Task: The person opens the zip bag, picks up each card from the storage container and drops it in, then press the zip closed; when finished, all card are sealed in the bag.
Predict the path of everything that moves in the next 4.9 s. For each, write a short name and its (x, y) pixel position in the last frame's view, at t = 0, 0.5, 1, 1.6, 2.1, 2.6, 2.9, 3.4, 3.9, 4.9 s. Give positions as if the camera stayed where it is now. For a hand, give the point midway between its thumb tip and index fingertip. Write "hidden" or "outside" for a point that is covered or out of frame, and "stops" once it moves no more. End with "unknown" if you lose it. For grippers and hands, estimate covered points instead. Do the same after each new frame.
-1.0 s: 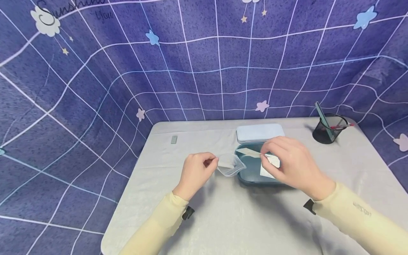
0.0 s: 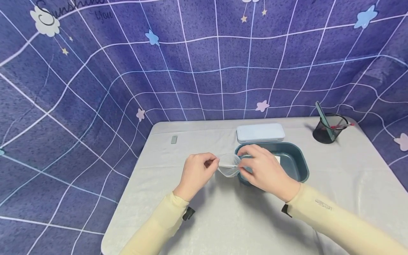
small white paper card: (277, 160) (277, 160) (277, 160) (277, 160) (277, 160) (277, 160) (277, 160) (268, 165) (268, 165) (267, 159)
right hand: (236, 168) (232, 165) (233, 165) (233, 166) (245, 161) (259, 152) (266, 153) (273, 159) (270, 164) (271, 152)

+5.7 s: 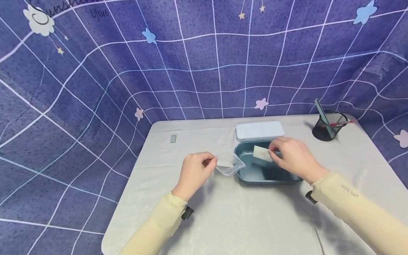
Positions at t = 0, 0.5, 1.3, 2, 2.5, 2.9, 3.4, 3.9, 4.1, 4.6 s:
clear plastic zip bag: (229, 164) (230, 164) (229, 165) (226, 165) (225, 165) (225, 165) (226, 165) (226, 164) (224, 164) (217, 163)
small white paper card: (263, 154) (251, 150) (236, 164) (226, 165) (225, 163) (224, 162) hidden hidden hidden hidden
left hand: (212, 160) (212, 160) (213, 160) (213, 161) (212, 160) (212, 160) (211, 160) (208, 158) (207, 157) (201, 151)
right hand: (266, 152) (258, 152) (241, 166) (233, 164) (232, 164) (232, 164) (230, 159) (230, 168) (229, 166) (225, 154)

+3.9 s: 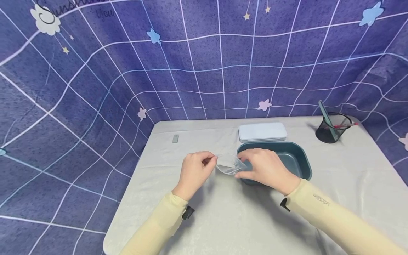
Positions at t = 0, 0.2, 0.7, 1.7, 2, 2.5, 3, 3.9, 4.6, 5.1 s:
clear plastic zip bag: (229, 165) (227, 165) (220, 163) (219, 164) (218, 165) (217, 166) (217, 168) (216, 171) (217, 169) (217, 166)
left hand: (211, 159) (210, 158) (204, 151) (201, 151) stops
right hand: (233, 169) (232, 167) (228, 155) (227, 153) (227, 153) (217, 153) (202, 153) (202, 153) (204, 153) (217, 152)

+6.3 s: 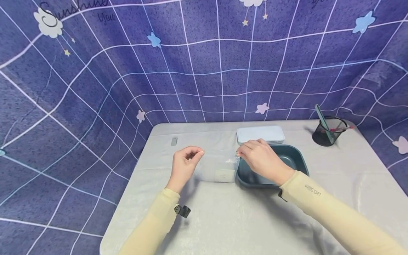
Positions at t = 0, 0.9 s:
clear plastic zip bag: (218, 166) (210, 170)
left hand: (199, 152) (191, 148)
right hand: (234, 154) (221, 147)

